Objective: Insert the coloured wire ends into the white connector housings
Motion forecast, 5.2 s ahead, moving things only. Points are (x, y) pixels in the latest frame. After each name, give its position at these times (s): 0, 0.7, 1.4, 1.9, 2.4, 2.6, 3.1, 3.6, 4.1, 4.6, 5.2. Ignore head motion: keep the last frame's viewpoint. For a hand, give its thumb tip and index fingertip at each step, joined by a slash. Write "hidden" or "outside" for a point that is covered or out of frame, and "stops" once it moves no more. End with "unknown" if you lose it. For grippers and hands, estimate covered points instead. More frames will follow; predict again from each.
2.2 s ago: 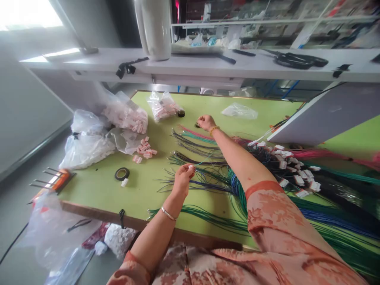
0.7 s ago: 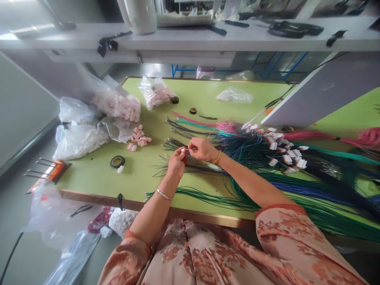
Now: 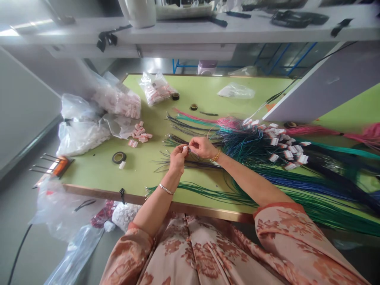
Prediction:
white connector housing: (185, 148) (185, 148) (188, 146) (265, 125) (273, 129) hidden hidden hidden hidden hidden hidden
white connector housing: hidden hidden hidden hidden hidden hidden hidden hidden (142, 151) (140, 162) (136, 178)
thin pink wire: (199, 149) (200, 150) (200, 147) (257, 129) hidden hidden hidden hidden hidden hidden hidden
thin green wire: hidden hidden hidden hidden hidden hidden hidden hidden (183, 185) (184, 180) (166, 183)
small heap of pinkish-white connector housings: (139, 134) (139, 134) (139, 134) (139, 134) (139, 134) (140, 137) (151, 138) (148, 143) stops
left hand: (190, 146)/(187, 146) (189, 147)/(187, 146) (185, 144)/(184, 141) (180, 144)/(182, 141) (178, 140)/(176, 132) (153, 134)/(149, 127) (155, 142)/(153, 134) (145, 154)/(149, 149) (146, 157)/(148, 152) unknown
right hand: (190, 147)/(191, 148) (189, 148)/(190, 149) (195, 149)/(194, 145) (266, 128)/(267, 123) (268, 133)/(271, 128) (232, 154)/(230, 150) (185, 186)/(181, 186) (175, 183)/(174, 183) (172, 182)/(170, 181) (172, 180)/(173, 182) (150, 185)/(152, 185)

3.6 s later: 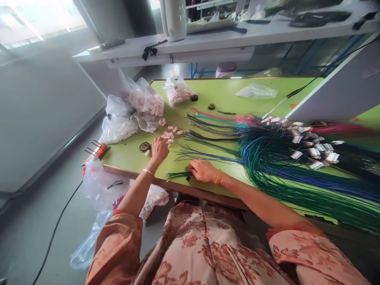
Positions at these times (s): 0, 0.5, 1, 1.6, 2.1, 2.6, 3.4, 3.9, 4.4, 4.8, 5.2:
white connector housing: hidden (165, 141) (163, 149) (160, 160) (173, 162) (177, 163) (179, 164) (181, 170) (179, 169) (181, 168) (182, 163)
thin green wire: hidden (200, 173) (201, 167) (186, 166) (192, 168) (195, 169) (197, 171) (198, 176) (198, 174) stops
right hand: (192, 170)/(191, 171) (190, 169)/(188, 169) (190, 167)/(190, 168) (172, 166)/(173, 167) (181, 168)/(183, 169) (185, 166)/(189, 171) (184, 169)/(188, 173) (185, 174)/(186, 178) (190, 155)/(190, 156) stops

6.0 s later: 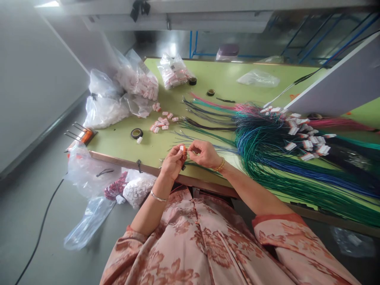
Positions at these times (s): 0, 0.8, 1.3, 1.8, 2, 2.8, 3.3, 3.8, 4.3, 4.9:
thin dark wire: hidden hidden hidden hidden (207, 128) (201, 123) (202, 125) (205, 146) (206, 150) (205, 152)
right hand: (190, 153)/(191, 154) (189, 154)/(192, 155) (190, 151)/(192, 153) (194, 127)/(194, 129) (195, 125)/(195, 126) (187, 119)/(188, 121) (186, 121)/(188, 122) (192, 146)/(193, 147) (194, 149)/(196, 150) (193, 150)/(195, 152)

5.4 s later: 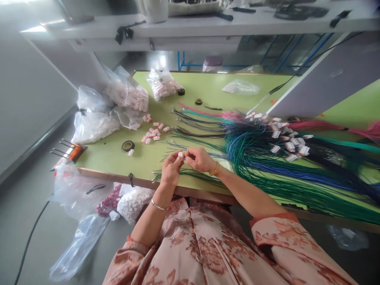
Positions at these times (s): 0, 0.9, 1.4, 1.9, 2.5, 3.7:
white connector housing: (180, 154) (178, 154) (184, 145) (187, 145) (189, 147) (186, 142)
thin green wire: hidden (194, 164) hidden hidden hidden (201, 153)
thin blue wire: hidden (195, 157) hidden hidden hidden (202, 148)
thin dark wire: (198, 159) (195, 155) (200, 156) (203, 159) hidden (202, 146)
thin grey wire: hidden (197, 126) (204, 143) (205, 148) (205, 152) (202, 144)
left hand: (183, 155)/(180, 152) (179, 155)/(178, 151) (186, 146)/(183, 143) (189, 146)/(186, 142) (192, 146)/(189, 144) (188, 142)/(186, 140)
right hand: (185, 158)/(187, 160) (186, 124)/(185, 125) (191, 141)/(193, 144) (194, 147)/(196, 150) (193, 148)/(195, 151) (196, 122)/(194, 122)

